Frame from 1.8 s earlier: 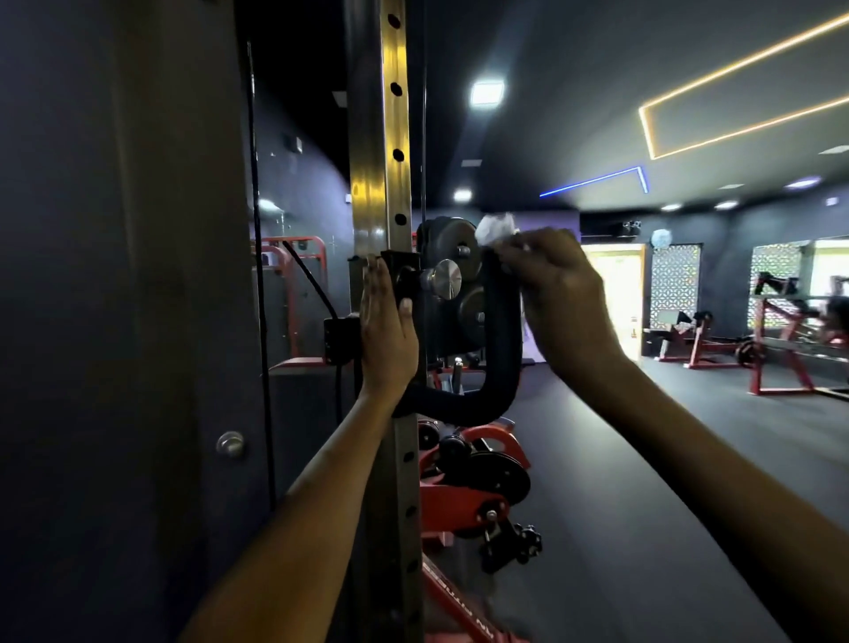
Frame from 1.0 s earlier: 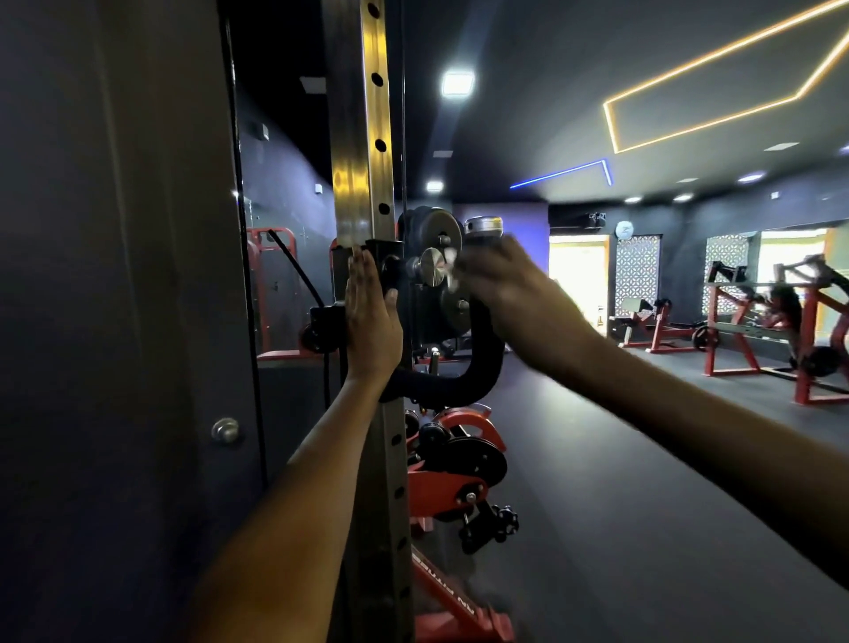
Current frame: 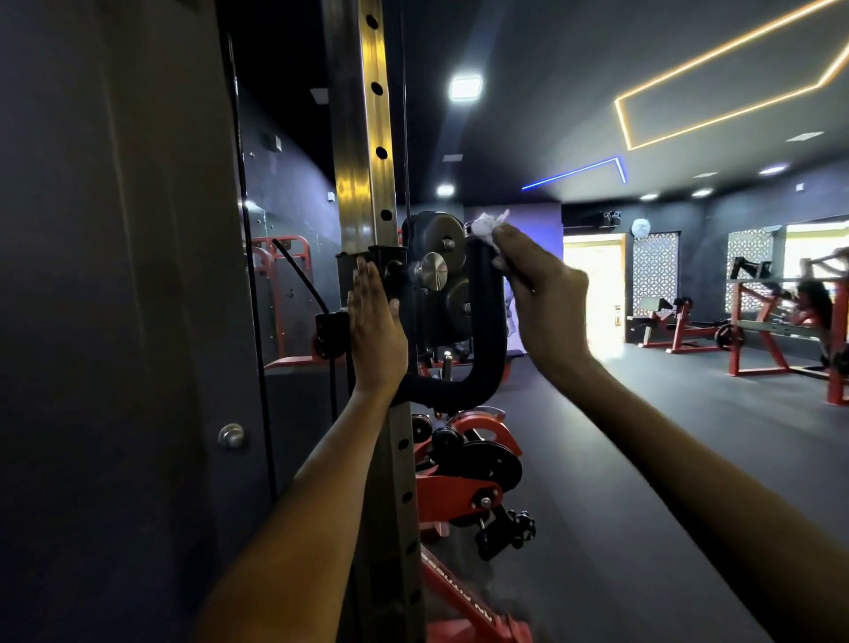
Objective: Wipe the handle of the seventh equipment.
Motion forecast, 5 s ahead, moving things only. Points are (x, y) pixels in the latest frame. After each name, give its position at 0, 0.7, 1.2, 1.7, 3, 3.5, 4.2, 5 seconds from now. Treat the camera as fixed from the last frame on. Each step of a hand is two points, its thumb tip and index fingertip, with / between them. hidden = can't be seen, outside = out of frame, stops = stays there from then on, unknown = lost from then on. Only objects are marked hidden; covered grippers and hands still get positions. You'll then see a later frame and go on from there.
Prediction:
crumpled white wipe: (488, 227) (465, 331) (464, 322) (531, 269) (494, 332) (455, 361) (410, 395) (411, 406)
left hand: (390, 303)/(365, 268) (390, 303)/(365, 268) (394, 300)/(366, 268) (394, 306)/(366, 273) (380, 312)/(355, 275) (372, 326)/(357, 286) stops
right hand: (509, 262)/(501, 232) (493, 337)/(466, 334) (489, 323)/(462, 326) (541, 278)/(525, 253) (483, 383)/(465, 361) (414, 400)/(413, 390) (430, 420)/(419, 406) (415, 413)/(409, 400)

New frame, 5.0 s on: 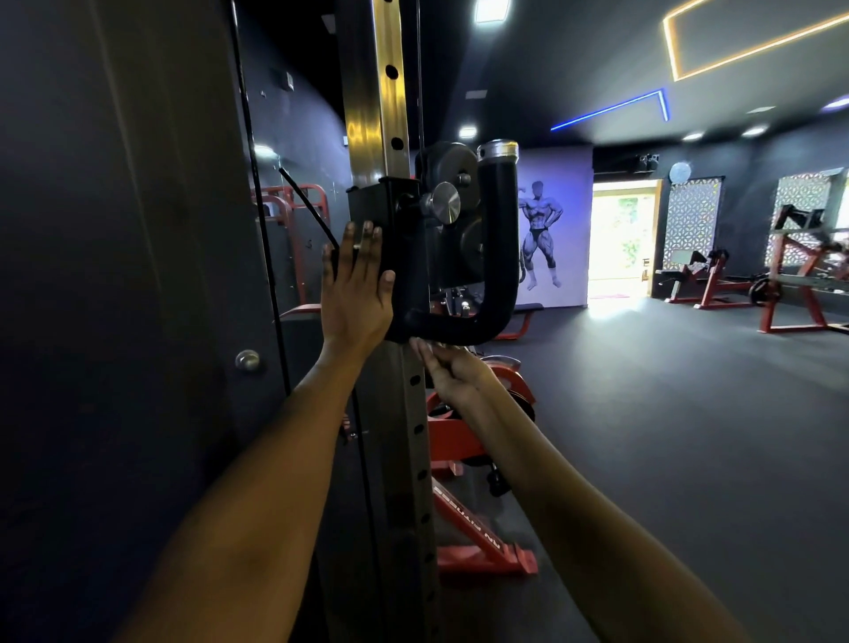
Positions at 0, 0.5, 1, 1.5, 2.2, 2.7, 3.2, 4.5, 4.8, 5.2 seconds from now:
crumpled white wipe: (422, 342) (541, 210) (547, 240) (531, 171) (484, 276) (497, 298) (473, 295) (407, 319) (441, 340) (425, 345)
right hand: (426, 348)/(421, 336) (528, 212)/(520, 199) (541, 256)/(539, 238) (526, 179)/(519, 158) (503, 304)/(482, 283) (498, 339)/(483, 311) (478, 320)/(468, 302) (424, 361)/(416, 350) (455, 387)/(448, 376) (433, 355)/(423, 351)

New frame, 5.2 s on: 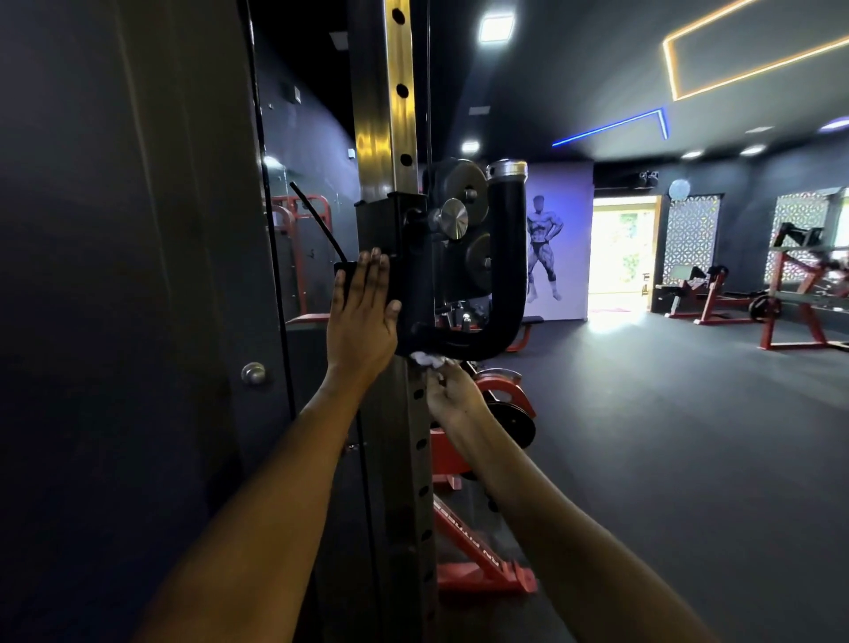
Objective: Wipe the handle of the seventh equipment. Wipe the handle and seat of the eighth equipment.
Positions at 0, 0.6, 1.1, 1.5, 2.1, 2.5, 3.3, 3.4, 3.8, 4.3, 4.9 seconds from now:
crumpled white wipe: (428, 359) (495, 361) (508, 183) (518, 228) (482, 320) (424, 330) (614, 452) (645, 465) (842, 558) (783, 484) (722, 397)
left hand: (390, 296)/(374, 256) (391, 294)/(375, 256) (389, 295)/(373, 257) (388, 295)/(372, 257) (388, 296)/(374, 256) (390, 297)/(372, 257) (519, 465)/(497, 441) (551, 483)/(527, 457) (761, 556)/(722, 524) (744, 467)/(723, 455) (693, 393)/(678, 388)
right hand: (437, 370)/(426, 365) (488, 353)/(488, 343) (518, 206)/(504, 182) (526, 255)/(508, 225) (487, 362)/(477, 349) (435, 372)/(429, 360) (630, 454)/(621, 443) (655, 466)/(647, 456) outside/(847, 547) (790, 477)/(786, 475) (725, 389)/(721, 391)

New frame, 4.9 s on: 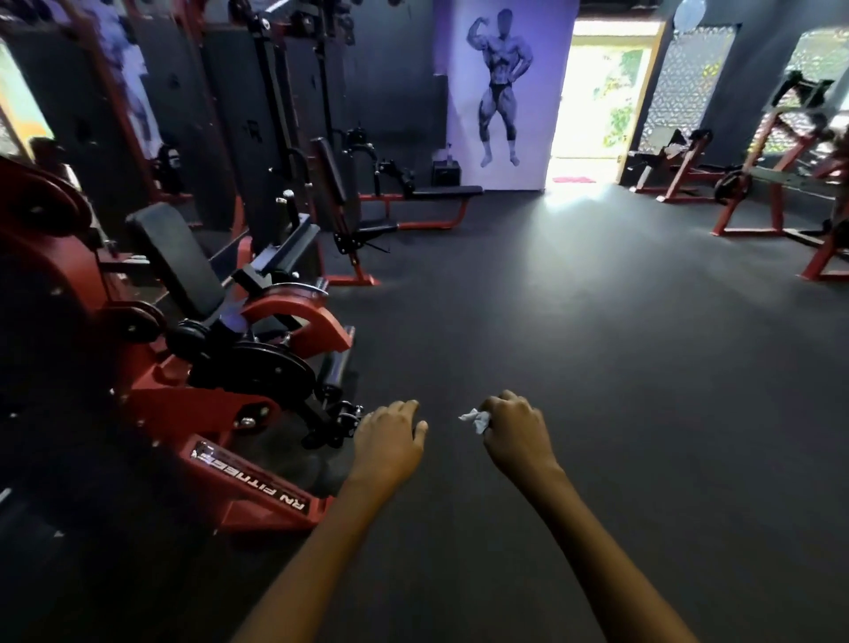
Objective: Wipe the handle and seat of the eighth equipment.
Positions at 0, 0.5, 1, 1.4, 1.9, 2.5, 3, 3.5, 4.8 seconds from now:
crumpled white wipe: (476, 419) (463, 290) (424, 238) (372, 220) (321, 220) (276, 216) (277, 222) hidden (280, 231)
left hand: (425, 409)/(417, 388) (433, 295)/(421, 288) (395, 243)/(386, 239) (352, 232)/(343, 230) (299, 238)/(285, 236) (268, 253)/(256, 261) stops
right hand: (485, 405)/(485, 404) (469, 286)/(469, 290) (426, 235)/(431, 235) (374, 219)/(378, 216) (324, 221)/(318, 222) (285, 220)/(281, 218) (282, 221)/(283, 224) (273, 222)/(271, 224) (292, 229)/(285, 233)

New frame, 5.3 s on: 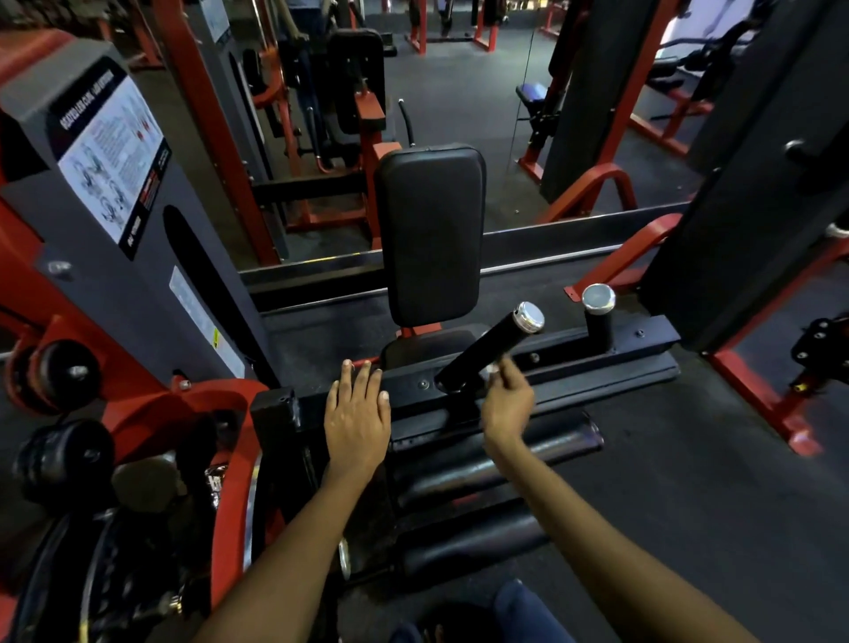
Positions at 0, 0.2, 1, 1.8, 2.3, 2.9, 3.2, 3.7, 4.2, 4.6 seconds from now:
crumpled white wipe: (490, 371) (500, 364) (461, 352) (477, 332) (475, 352) (443, 351) (448, 366) (455, 385) (469, 385) (487, 362)
right hand: (489, 374)/(489, 356) (506, 372)/(496, 363) (482, 378)/(474, 365) (490, 346)/(487, 344) (477, 370)/(473, 372) (457, 363)/(447, 356) (509, 323)/(504, 318) (488, 400)/(476, 387) (469, 383)/(460, 367) (486, 371)/(494, 344)

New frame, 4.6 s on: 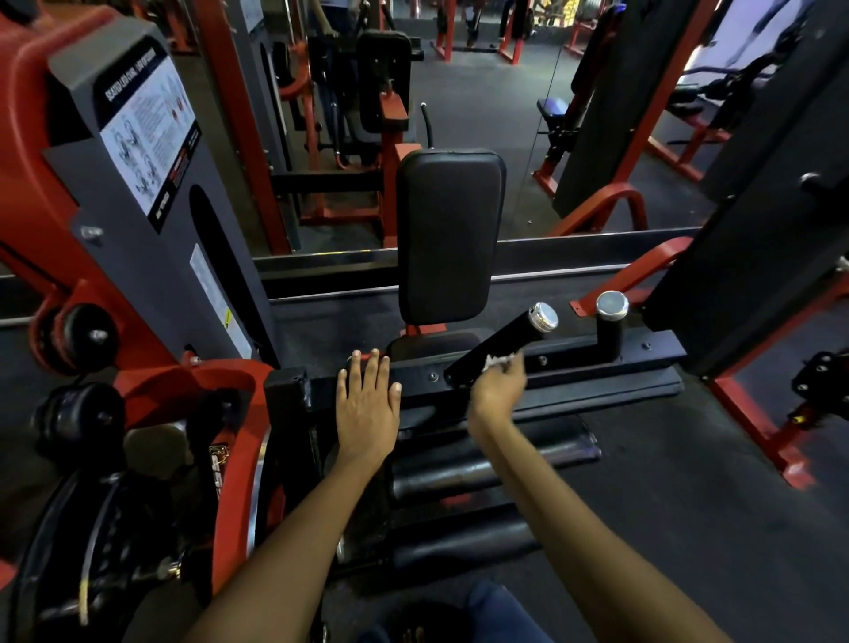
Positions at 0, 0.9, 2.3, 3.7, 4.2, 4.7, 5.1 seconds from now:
crumpled white wipe: (497, 361) (531, 341) (467, 338) (629, 475) (679, 422) (635, 297) (627, 346)
left hand: (394, 381)/(379, 361) (394, 382)/(379, 356) (393, 384)/(380, 367) (538, 461)/(522, 427) (595, 426)/(574, 389) (558, 354)/(512, 337) (556, 361)/(510, 340)
right hand: (496, 368)/(505, 343) (533, 341)/(529, 337) (485, 355)/(475, 337) (642, 478)/(638, 471) (692, 428)/(679, 420) (648, 309)/(639, 290) (638, 350)/(623, 334)

